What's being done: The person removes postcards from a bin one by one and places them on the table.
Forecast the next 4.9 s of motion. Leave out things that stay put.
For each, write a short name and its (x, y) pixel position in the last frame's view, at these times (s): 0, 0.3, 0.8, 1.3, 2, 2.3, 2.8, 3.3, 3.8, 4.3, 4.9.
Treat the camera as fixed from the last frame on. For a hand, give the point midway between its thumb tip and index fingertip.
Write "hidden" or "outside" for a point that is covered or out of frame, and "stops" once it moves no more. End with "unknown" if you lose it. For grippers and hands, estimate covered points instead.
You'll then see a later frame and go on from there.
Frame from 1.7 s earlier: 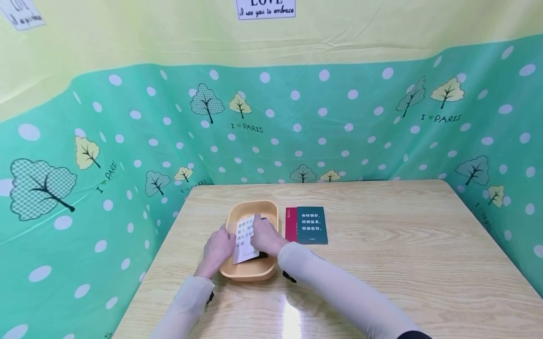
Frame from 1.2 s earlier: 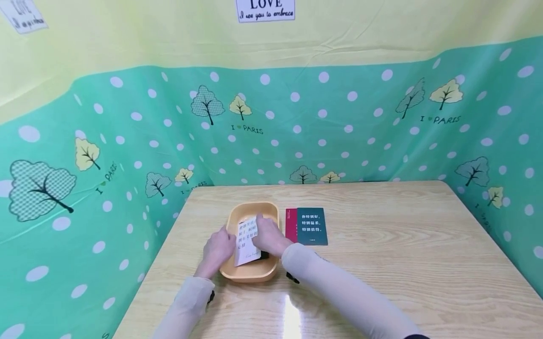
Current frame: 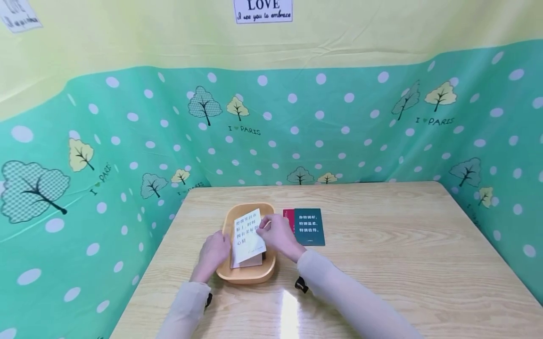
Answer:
white postcard with four rows of text: (249, 235) (259, 236) (282, 243) (295, 257) (303, 274) (303, 276) (302, 277) (302, 277) (301, 276) stops
right hand: (255, 233) (267, 234) (294, 244) (306, 258) (313, 277) (312, 280) (310, 282) (310, 300) (309, 308) stops

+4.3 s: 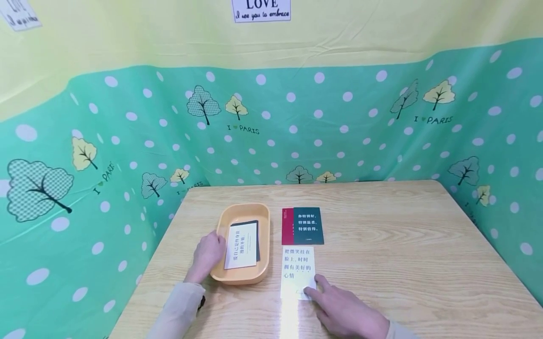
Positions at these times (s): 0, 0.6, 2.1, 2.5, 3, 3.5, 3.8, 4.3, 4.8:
right hand: (306, 306) (306, 304) (308, 304) (307, 303) (302, 291) (284, 252) (269, 233) (250, 217) (244, 225)

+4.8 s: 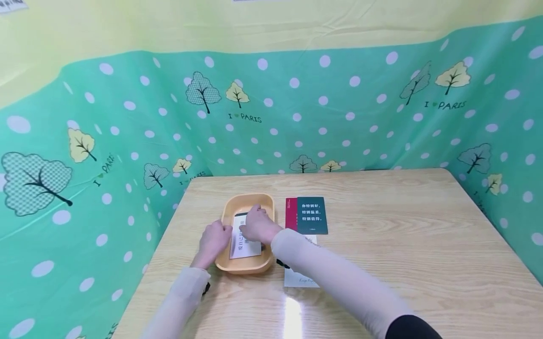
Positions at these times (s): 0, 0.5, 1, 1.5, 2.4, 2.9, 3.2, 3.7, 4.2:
white postcard with sideways text: (246, 235) (246, 235) (247, 234) (246, 234) (246, 232) (251, 230) (254, 230) (261, 230) (279, 231)
right hand: (247, 217) (245, 226) (246, 228) (248, 224) (248, 221) (254, 224) (259, 225) (270, 224) (291, 224)

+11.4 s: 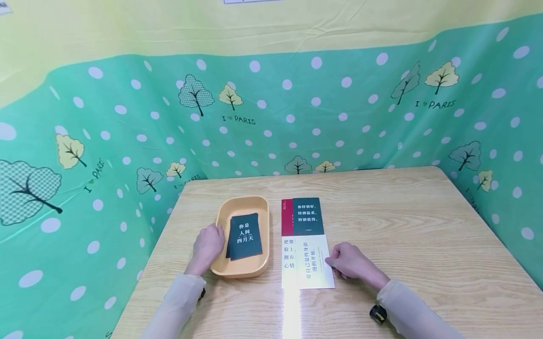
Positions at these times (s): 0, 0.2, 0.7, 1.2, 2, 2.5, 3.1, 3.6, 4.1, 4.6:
right hand: (328, 266) (328, 265) (328, 266) (329, 266) (320, 267) (286, 240) (245, 223) (243, 216) (240, 228) (241, 229)

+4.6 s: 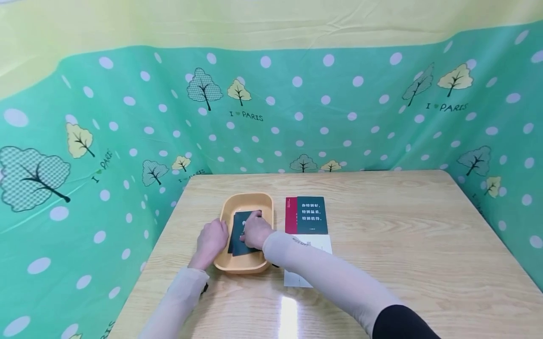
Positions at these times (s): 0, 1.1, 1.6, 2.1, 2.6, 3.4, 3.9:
dark green postcard with large white text: (248, 233) (240, 234) (240, 233) (244, 232) (251, 227) (272, 219) (289, 220)
right hand: (245, 226) (247, 227) (245, 225) (247, 222) (256, 216) (280, 210) (299, 213)

